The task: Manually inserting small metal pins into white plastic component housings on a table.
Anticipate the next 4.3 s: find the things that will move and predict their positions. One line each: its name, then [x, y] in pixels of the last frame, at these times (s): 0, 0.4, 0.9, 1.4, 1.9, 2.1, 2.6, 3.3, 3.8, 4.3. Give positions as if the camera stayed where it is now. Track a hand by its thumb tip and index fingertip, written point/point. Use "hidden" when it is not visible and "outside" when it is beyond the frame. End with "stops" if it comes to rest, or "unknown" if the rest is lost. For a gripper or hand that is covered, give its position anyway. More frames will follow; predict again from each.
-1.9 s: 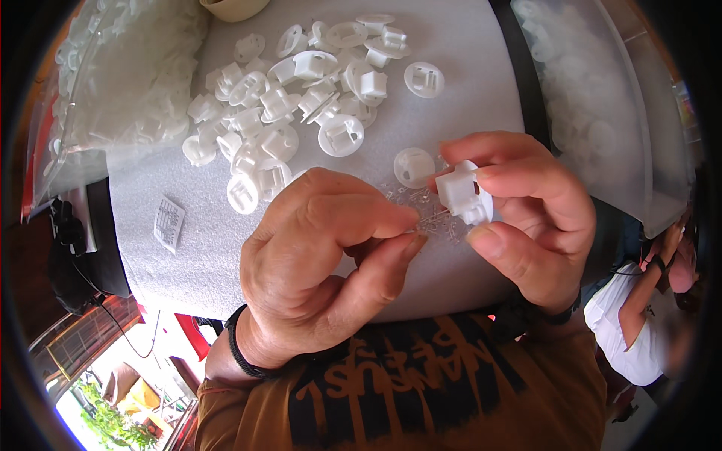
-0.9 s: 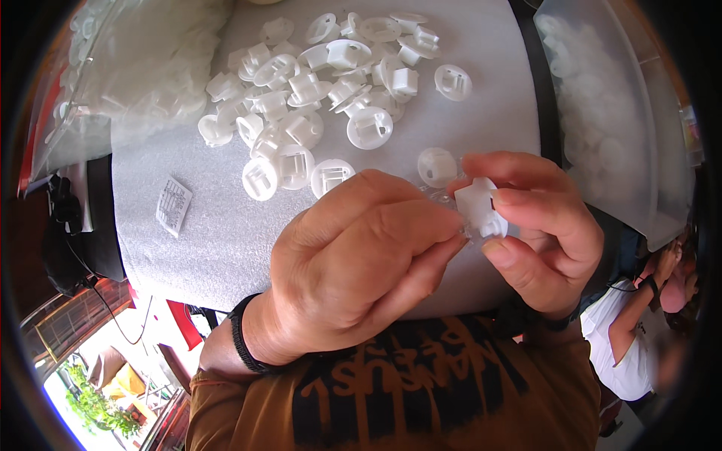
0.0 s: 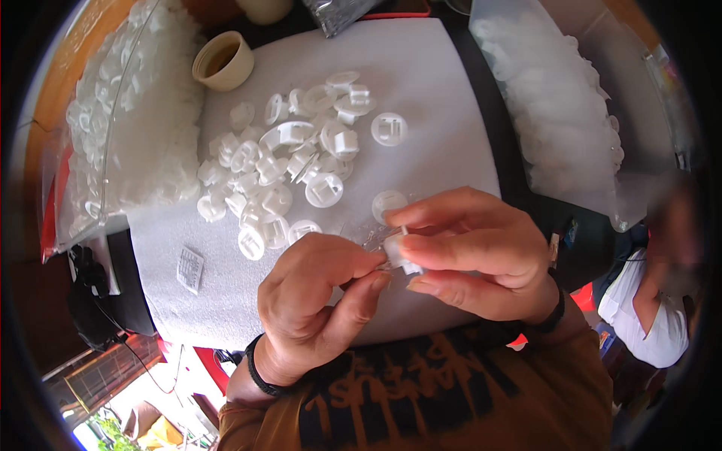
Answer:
white plastic housing: [403, 251] [382, 264] [377, 261] [400, 301] [394, 287] [404, 306] [690, 284] hidden hidden hidden
white plastic housing: [389, 129] [389, 129] [389, 129] [389, 129] [389, 129] [389, 129] [389, 129] [389, 129] [398, 140] [446, 154]
small metal pin: [386, 266] [384, 277] [380, 293] [376, 312] [372, 289] [372, 305] hidden hidden hidden hidden
left hand: [380, 279]/[369, 263] [345, 260]/[334, 261] [339, 265]/[328, 265] [357, 310]/[334, 278] [363, 283]/[359, 278] [362, 293]/[362, 291] [328, 318]/[329, 306] [286, 314]/[285, 306] [298, 305]/[299, 295] [314, 259]/[315, 246]
right hand: [417, 281]/[402, 246] [389, 285]/[375, 248] [392, 286]/[372, 249] [425, 320]/[398, 282] [418, 307]/[397, 265] [413, 326]/[395, 290] unknown

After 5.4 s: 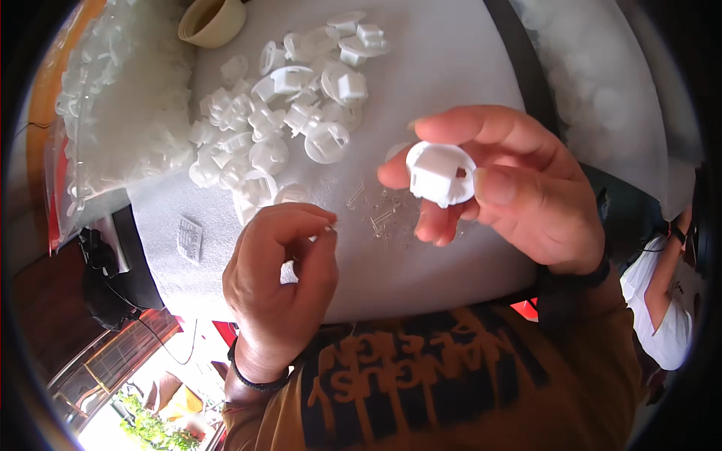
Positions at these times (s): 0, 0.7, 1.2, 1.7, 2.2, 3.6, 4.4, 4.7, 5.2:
white plastic housing: [441, 174] [453, 169] [445, 183] [446, 187] [442, 199] [442, 186] [426, 214] hidden hidden
small metal pin: [332, 227] [415, 206] [419, 222] [414, 216] [423, 214] [408, 205] [412, 226] hidden hidden
left hand: [324, 235]/[317, 226] [380, 243]/[379, 210] [386, 241]/[388, 208] [368, 233]/[376, 216] [380, 234]/[393, 209] [389, 227]/[379, 202] [402, 236]/[394, 208] [319, 264]/[308, 234] [331, 232]/[327, 218]
right hand: [494, 171]/[415, 111] [502, 191]/[424, 110] [491, 199]/[415, 130] [489, 209]/[413, 143] [483, 220]/[410, 156] [471, 232]/[429, 144] [458, 257]/[417, 180] unknown

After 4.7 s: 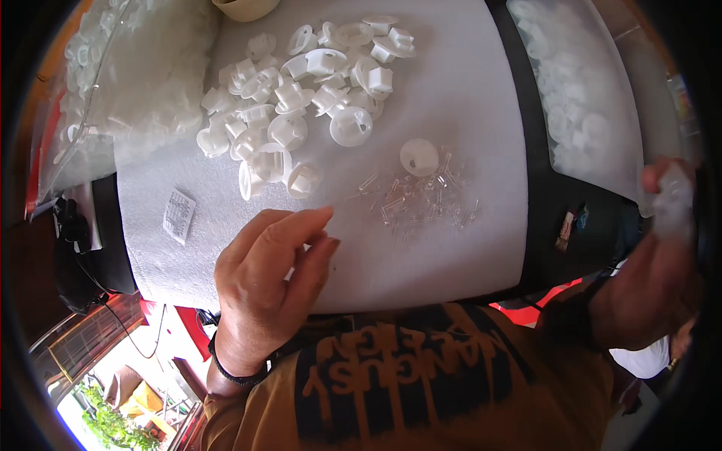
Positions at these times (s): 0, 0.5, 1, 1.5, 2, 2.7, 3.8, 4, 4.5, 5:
white plastic housing: [351, 126] [351, 126] [381, 138] [457, 175] [469, 157] [461, 189] [455, 191] [456, 193] [458, 195] [460, 198]
small metal pin: hidden hidden hidden hidden hidden [414, 229] [407, 193] [425, 209] stops
left hand: [326, 244]/[323, 210] [339, 214]/[340, 198] [329, 218]/[323, 218] [321, 230]/[319, 227] [322, 241]/[331, 212] [383, 243]/[384, 220] [375, 202]/[377, 187] [405, 223]/[403, 207] [407, 229]/[404, 210] [403, 232]/[396, 212]

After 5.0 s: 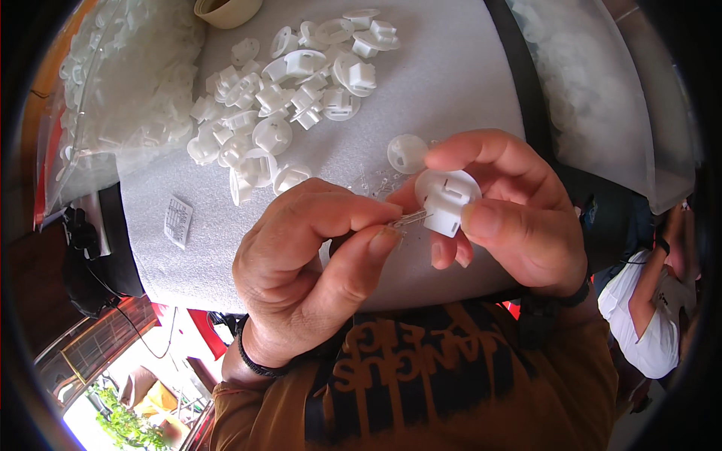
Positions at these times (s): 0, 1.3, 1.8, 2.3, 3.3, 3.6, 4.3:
white plastic housing: [448, 201] [454, 206] [458, 200] [446, 216] [440, 219] hidden hidden
small metal pin: [411, 219] [431, 221] [430, 218] [425, 230] hidden hidden hidden
left hand: [387, 238]/[379, 217] [397, 232]/[399, 223] [400, 244]/[400, 228] [413, 251]/[404, 231] [414, 246]/[412, 213] [350, 261]/[353, 232] [335, 260]/[339, 229]
right hand: [487, 206]/[423, 157] [476, 242]/[505, 217] [472, 238]/[489, 234] [458, 251]/[469, 252] [455, 258]/[442, 218] unknown

